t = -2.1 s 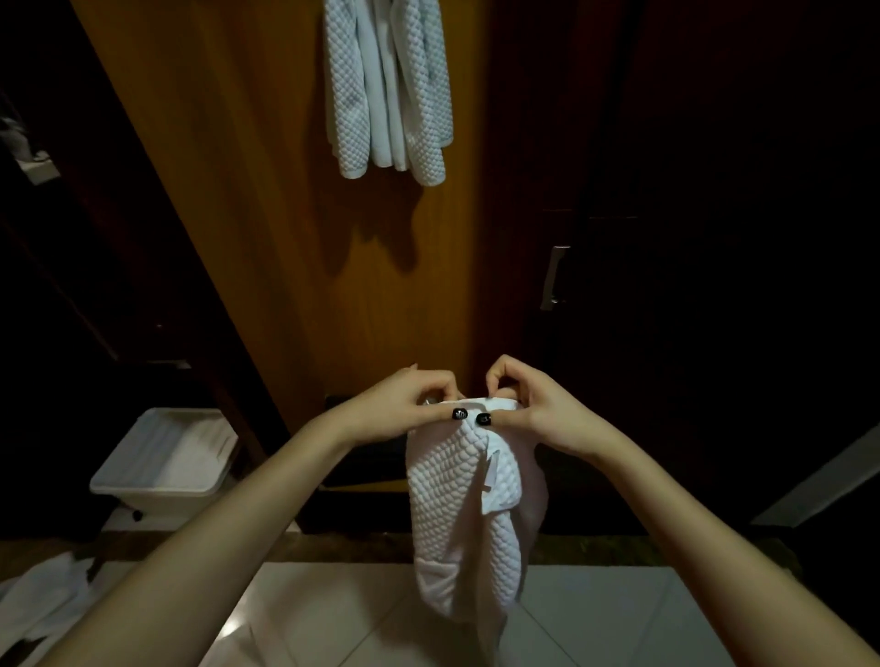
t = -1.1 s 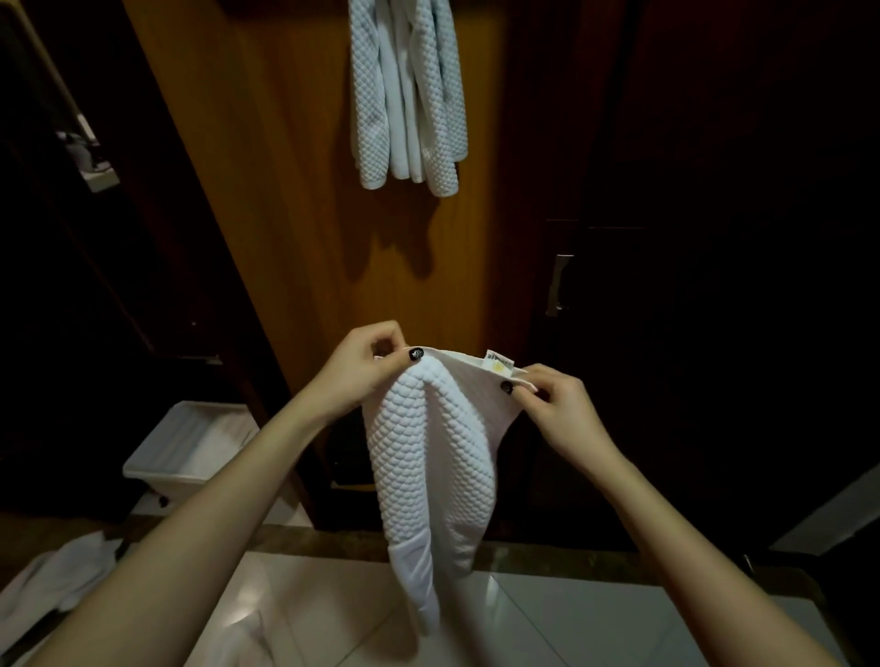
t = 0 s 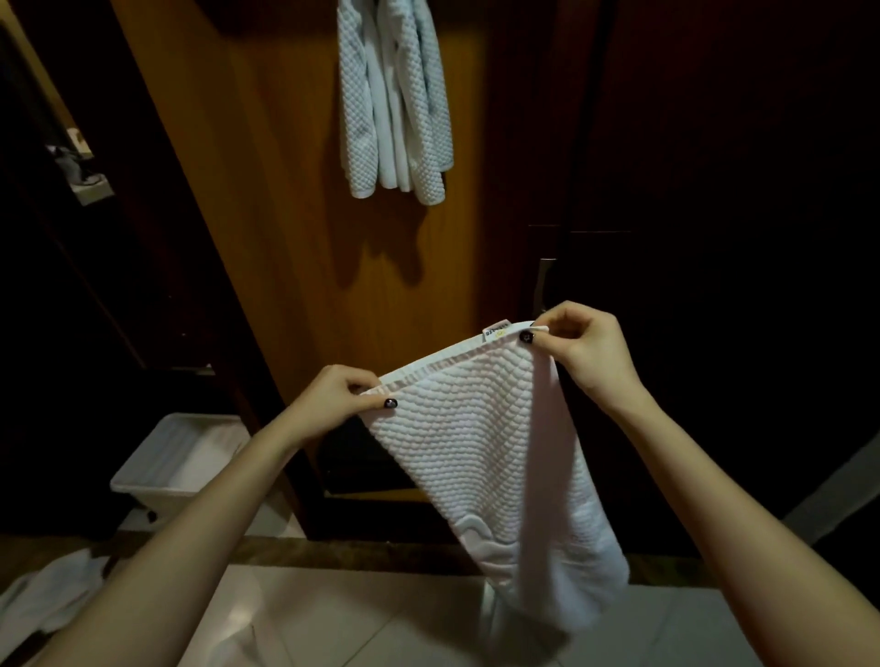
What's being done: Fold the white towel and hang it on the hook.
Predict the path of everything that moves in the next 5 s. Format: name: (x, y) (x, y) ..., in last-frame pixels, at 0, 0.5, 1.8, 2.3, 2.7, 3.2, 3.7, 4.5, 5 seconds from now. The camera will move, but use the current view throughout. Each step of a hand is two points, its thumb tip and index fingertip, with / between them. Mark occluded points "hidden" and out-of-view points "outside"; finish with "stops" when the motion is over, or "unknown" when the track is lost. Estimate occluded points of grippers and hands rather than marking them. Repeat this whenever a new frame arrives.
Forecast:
white quilted towel: (502, 474) (509, 444) (449, 398) (438, 420) (431, 430) (425, 434) (435, 431) (422, 405) (435, 375)
left hand: (394, 404)/(390, 408) (414, 350)/(409, 358) (411, 270)/(414, 275) (443, 276)/(444, 276) (449, 286)/(459, 289) (434, 299)/(446, 295) (444, 325)/(440, 281) (396, 271)/(413, 260) (401, 193)/(420, 192)
right hand: (526, 335)/(533, 333) (581, 321)/(590, 325) (528, 293)/(504, 265) (466, 298)/(458, 294) (445, 297)/(457, 294) (445, 301)/(452, 304) (437, 291)/(449, 298) (465, 250)/(479, 256) (455, 254)/(448, 247)

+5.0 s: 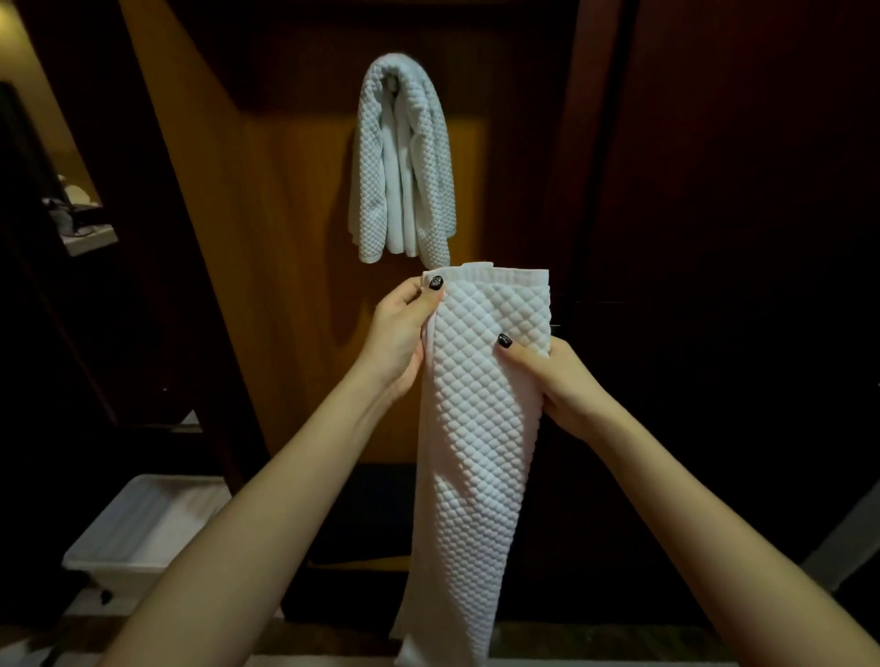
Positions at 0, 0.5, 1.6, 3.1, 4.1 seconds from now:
white quilted towel: (474, 461) (481, 432) (509, 420) (506, 461) (514, 452)
left hand: (441, 281)/(457, 279) (459, 418)/(444, 423) (493, 380)/(492, 378) (473, 391)/(472, 401) (485, 419)/(489, 425)
right hand: (494, 340)/(483, 330) (501, 312)/(492, 303) (554, 269)/(531, 268) (534, 379)/(517, 378) (548, 353)/(533, 351)

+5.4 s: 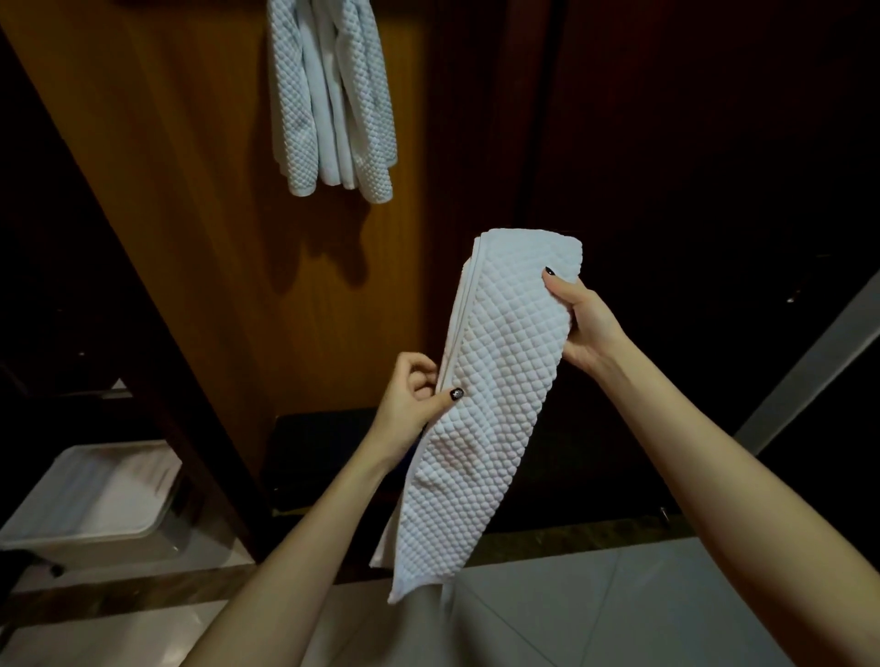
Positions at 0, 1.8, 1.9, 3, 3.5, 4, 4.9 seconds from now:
white quilted towel: (492, 385) (299, 109) (285, 83) outside outside outside outside
right hand: (536, 276)/(531, 262) (388, 25)/(396, 5) (378, 12)/outside outside outside outside outside

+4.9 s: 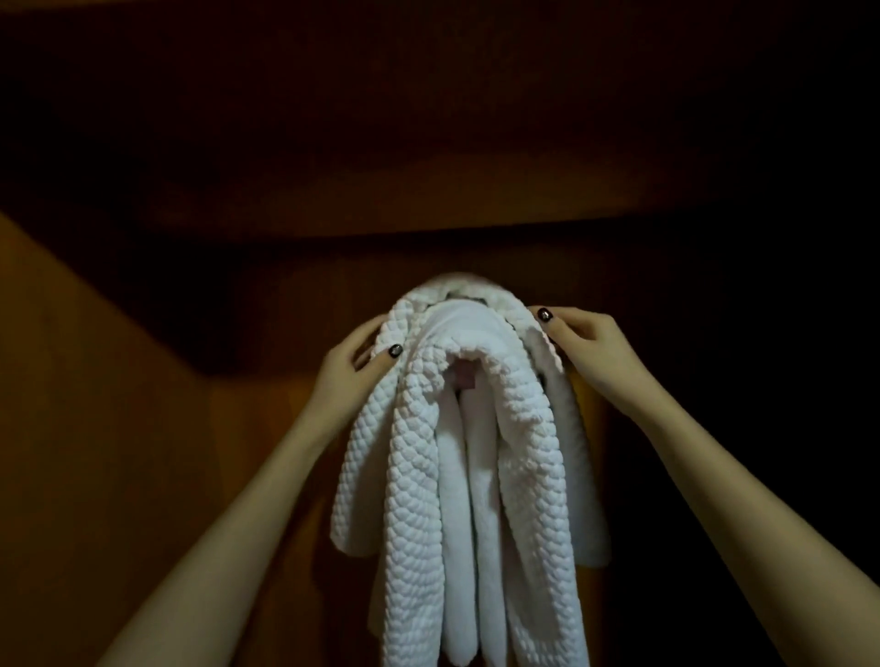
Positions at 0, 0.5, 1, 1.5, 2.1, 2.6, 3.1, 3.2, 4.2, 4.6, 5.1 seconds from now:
white quilted towel: (451, 286) (460, 298) (458, 342) hidden hidden hidden hidden hidden hidden hidden hidden
left hand: (398, 348)/(395, 314) (368, 418)/(386, 393) (343, 452)/(356, 424) outside unknown
right hand: (535, 317)/(521, 309) (550, 345)/(537, 335) (590, 443)/(580, 415) outside unknown

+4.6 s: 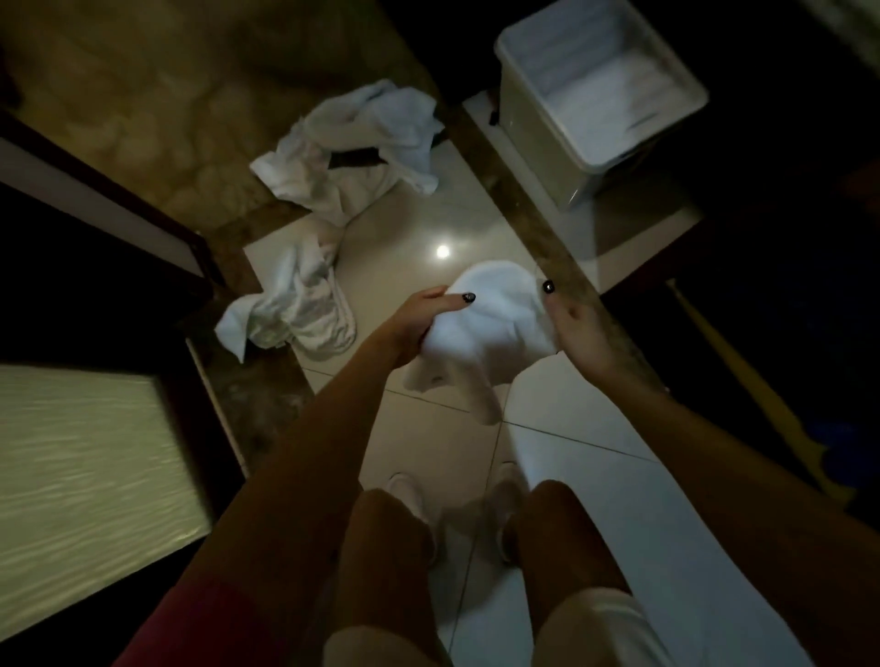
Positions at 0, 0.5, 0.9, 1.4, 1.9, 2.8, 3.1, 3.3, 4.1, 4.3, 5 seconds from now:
small white washcloth: (484, 330) outside hidden hidden hidden hidden hidden hidden hidden hidden hidden
left hand: (474, 297)/(475, 296) (758, 161)/(756, 86) outside unknown
right hand: (544, 295)/(539, 324) outside unknown

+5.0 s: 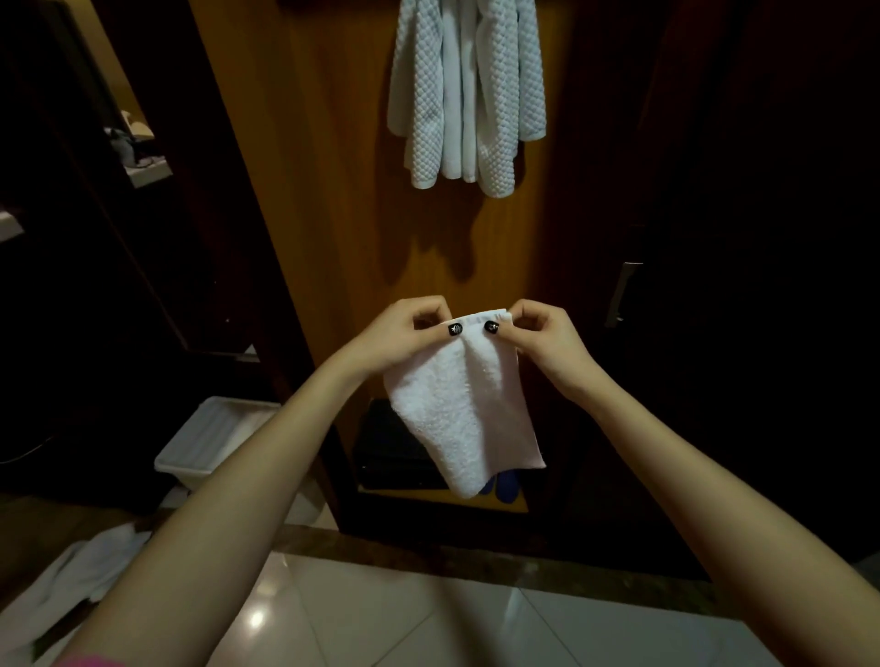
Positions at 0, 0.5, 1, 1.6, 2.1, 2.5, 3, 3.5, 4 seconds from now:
small white washcloth: (467, 399) (464, 398) (487, 401) (481, 378) (474, 399) (495, 396) (497, 392) (485, 372) (476, 332)
left hand: (459, 328)/(450, 336) (415, 346)/(402, 347) (465, 344)/(461, 344) (455, 315)/(465, 312) (456, 332)/(464, 314) (460, 326)/(471, 318) (496, 325)/(493, 324) (481, 297)/(465, 238) (446, 235)/(440, 190)
right hand: (489, 326)/(500, 337) (497, 319)/(509, 306) (500, 315)/(511, 318) (506, 332)/(501, 326) (473, 342)/(489, 335) (502, 329)/(500, 329) (519, 318)/(521, 324) (500, 274)/(511, 275) (480, 302)/(488, 298)

